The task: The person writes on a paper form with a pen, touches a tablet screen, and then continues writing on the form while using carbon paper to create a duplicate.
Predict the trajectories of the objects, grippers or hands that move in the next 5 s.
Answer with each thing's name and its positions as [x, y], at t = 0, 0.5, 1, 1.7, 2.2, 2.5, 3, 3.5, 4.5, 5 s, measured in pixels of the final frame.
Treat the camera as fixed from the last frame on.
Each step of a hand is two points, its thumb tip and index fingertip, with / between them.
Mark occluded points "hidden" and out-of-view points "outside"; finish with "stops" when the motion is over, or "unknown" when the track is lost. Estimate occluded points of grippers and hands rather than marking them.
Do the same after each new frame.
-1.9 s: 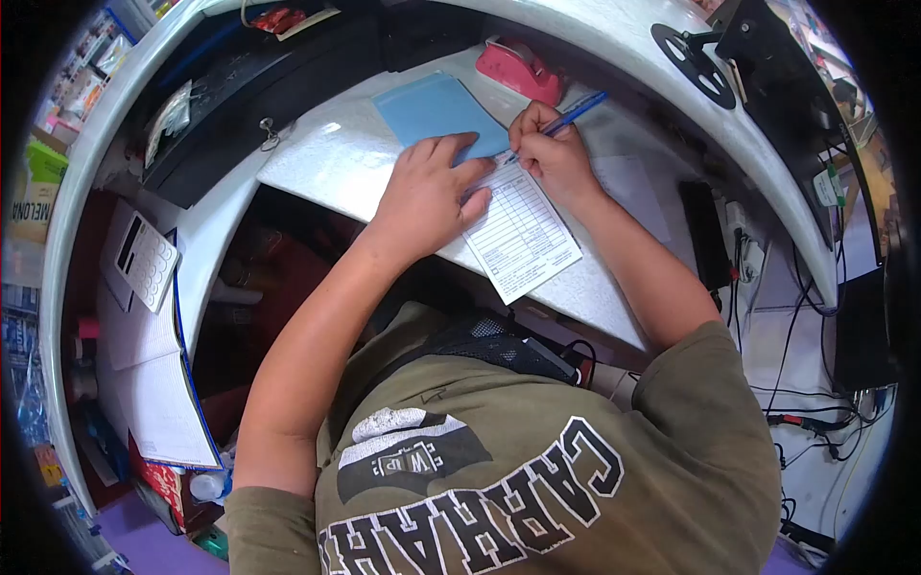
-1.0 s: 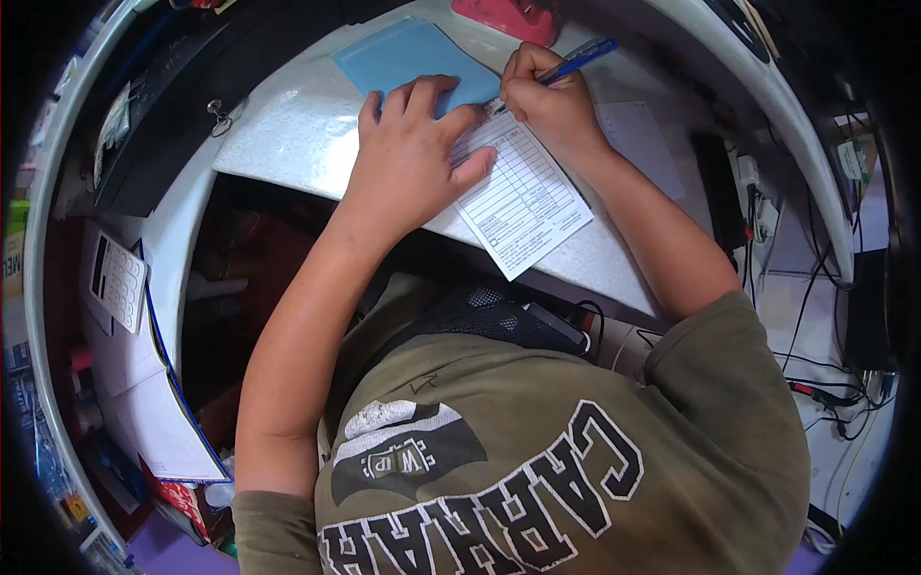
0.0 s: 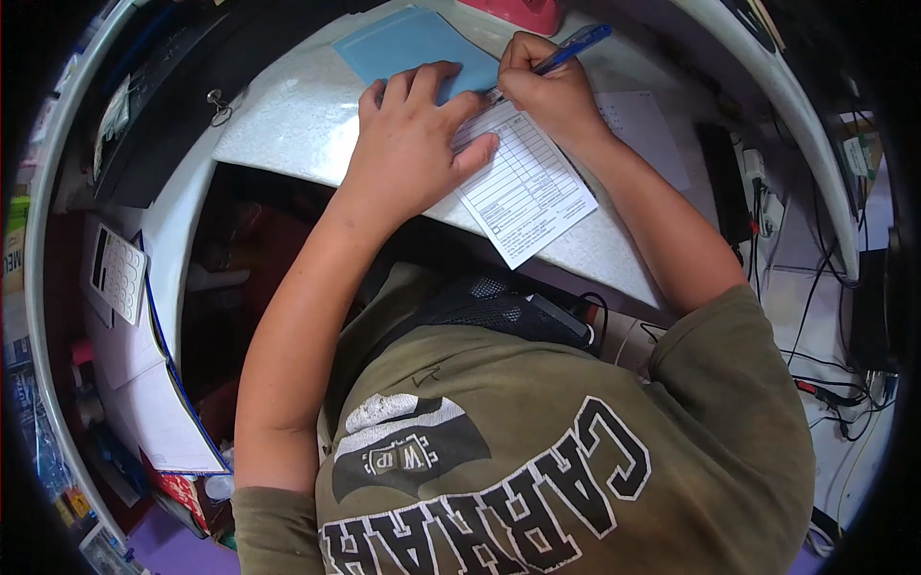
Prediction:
blue ballpoint pen: [551, 60] [555, 61] [555, 59] [560, 61] [562, 61] [558, 77] [547, 83] [545, 84] outside [462, 37]
pink tape dispenser: [512, 10] [512, 10] [512, 10] [512, 10] [512, 10] [512, 10] [512, 10] [512, 10] outside [411, 21]
left hand: [486, 140]/[478, 99] [487, 139]/[479, 98] [487, 139]/[485, 96] [488, 139]/[487, 96] [486, 143]/[466, 105] [467, 162]/[460, 113] [472, 165]/[457, 110] [471, 166]/[447, 116] [470, 166]/[445, 117] [466, 165]/[454, 122]
right hand: [499, 79]/[513, 84] [502, 77]/[517, 83] [503, 73]/[518, 81] [507, 72]/[523, 81] [514, 71]/[528, 79] [508, 91]/[524, 93] [493, 104]/[506, 103] [499, 104]/[509, 104] [483, 4]/outside [436, 28]/outside

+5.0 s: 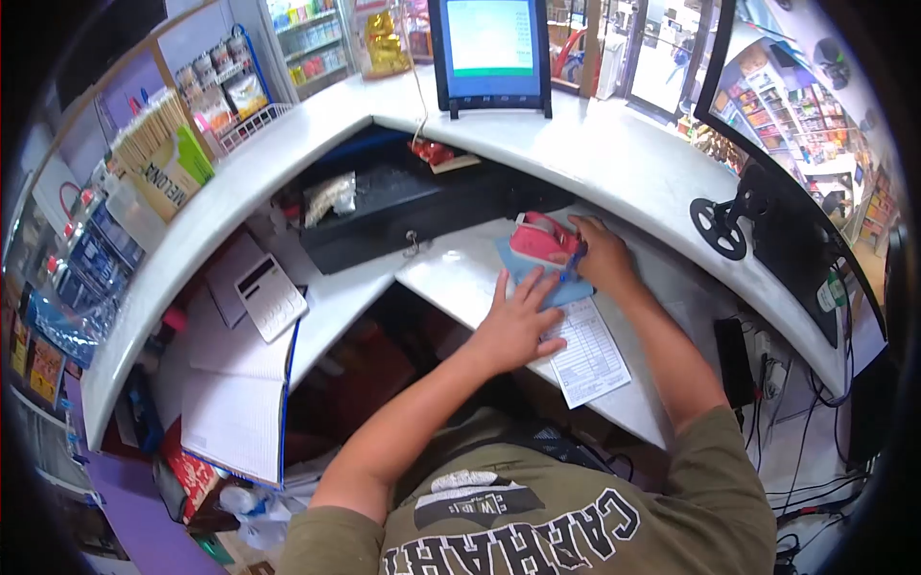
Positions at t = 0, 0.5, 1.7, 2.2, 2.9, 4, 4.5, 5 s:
blue ballpoint pen: [573, 262] [606, 385] stops
left hand: [560, 342]/[559, 315] [540, 406]/[561, 378] [440, 79]/[475, 64] [421, 33]/[452, 8] [411, 50]/[437, 15] [431, 70]/[461, 36] [432, 71]/[456, 33] [428, 101]/[460, 61]
right hand: [560, 252]/[570, 220] [584, 378]/[583, 357] stops

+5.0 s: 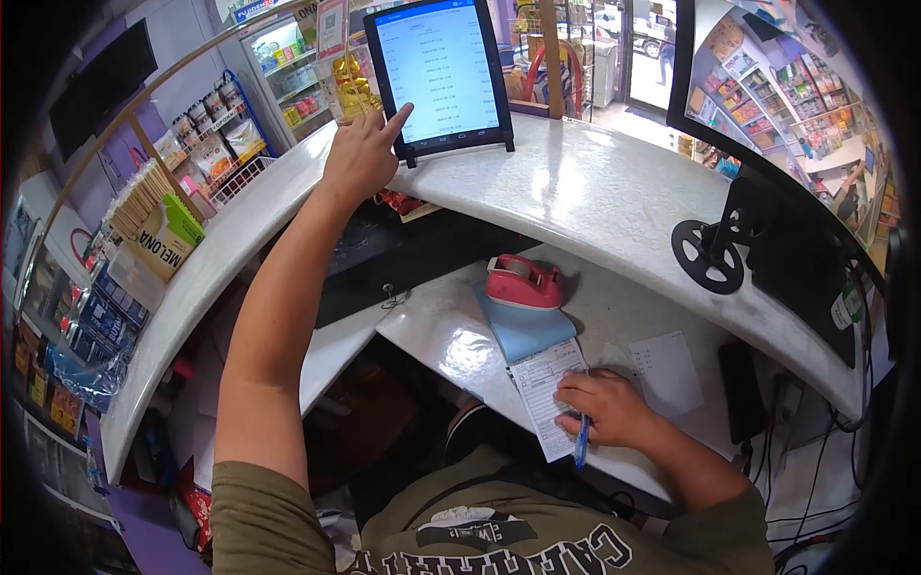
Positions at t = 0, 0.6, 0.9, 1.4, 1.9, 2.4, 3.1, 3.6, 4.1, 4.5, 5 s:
left hand: [382, 152]/[408, 104] [382, 157]/[409, 106] [402, 153]/[410, 147] [383, 101]/[389, 59] [389, 112]/[399, 63] [406, 153]/[418, 140] [389, 120]/[396, 92] [403, 103]/[404, 55] [411, 145]/[418, 96] [413, 160]/[426, 113] [413, 158]/[431, 121]

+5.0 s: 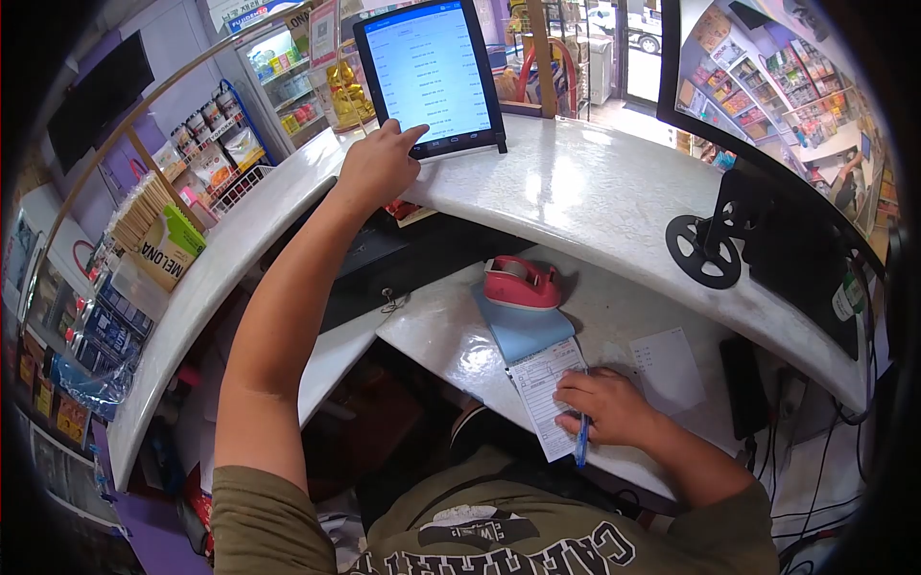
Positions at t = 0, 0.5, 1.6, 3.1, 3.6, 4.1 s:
left hand: [407, 163]/[423, 125] [394, 105]/[392, 59] [395, 132]/[402, 83] [544, 433]/[547, 381] [537, 453]/[549, 415] [543, 443]/[557, 416]
right hand: [561, 423]/[561, 401] [562, 423]/[562, 401] [561, 422]/[561, 400] [562, 424]/[562, 402] [564, 421]/[563, 400] [557, 399]/[555, 374]

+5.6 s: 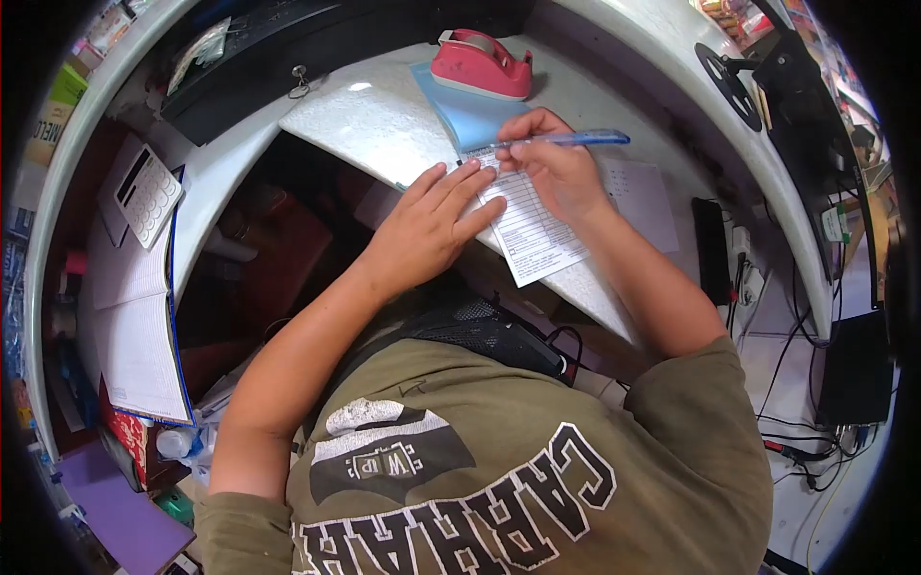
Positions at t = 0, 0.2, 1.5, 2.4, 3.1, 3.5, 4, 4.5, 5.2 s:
blue ballpoint pen: [561, 139] [568, 164] [563, 168] [567, 167] [566, 168] [581, 160] [590, 162] [581, 168] [585, 168]
left hand: [461, 234]/[498, 203] [464, 224]/[499, 203] [464, 221]/[500, 201] [465, 220]/[499, 203] [464, 221]/[500, 203] [460, 221]/[508, 201] [465, 226]/[509, 203] [460, 229]/[512, 202] [466, 226]/[518, 196]
right hand: [516, 149]/[514, 134] [518, 175]/[528, 168] [505, 169]/[525, 178] [512, 167]/[530, 175] [515, 168]/[531, 175] [527, 161]/[541, 172] stops

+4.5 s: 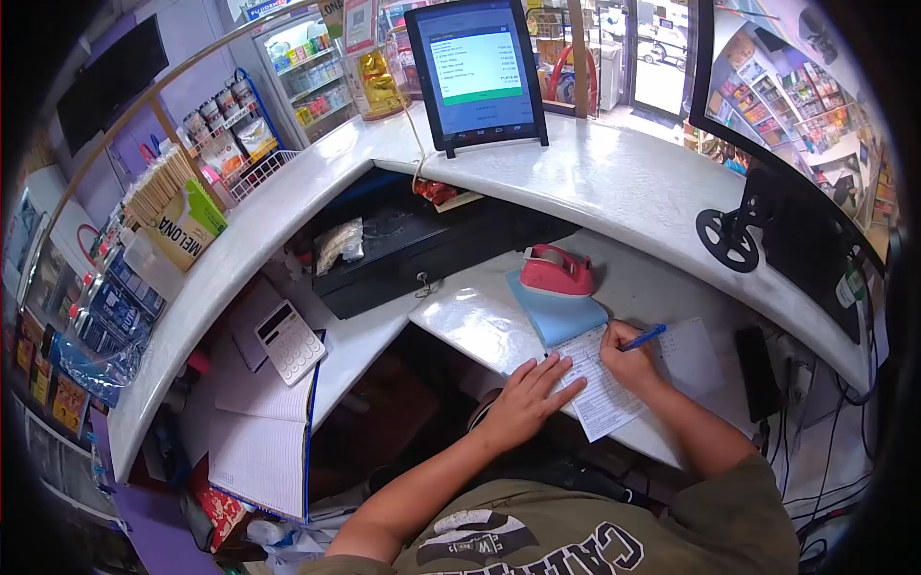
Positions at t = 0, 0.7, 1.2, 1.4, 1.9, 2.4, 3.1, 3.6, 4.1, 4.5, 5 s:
blue ballpoint pen: [633, 342] [638, 340] [646, 331] [645, 331] [644, 331] [643, 331] [644, 329] [642, 331] [650, 329] [650, 328] [664, 325]
right hand: [601, 348]/[610, 352] [599, 345]/[610, 349] [609, 341]/[618, 344] [609, 342]/[619, 345] [609, 343]/[618, 346] [607, 345]/[617, 346] [609, 344]/[620, 347] [608, 343]/[620, 347] [612, 338]/[622, 343] [614, 336]/[624, 343] [623, 337]/[634, 338]

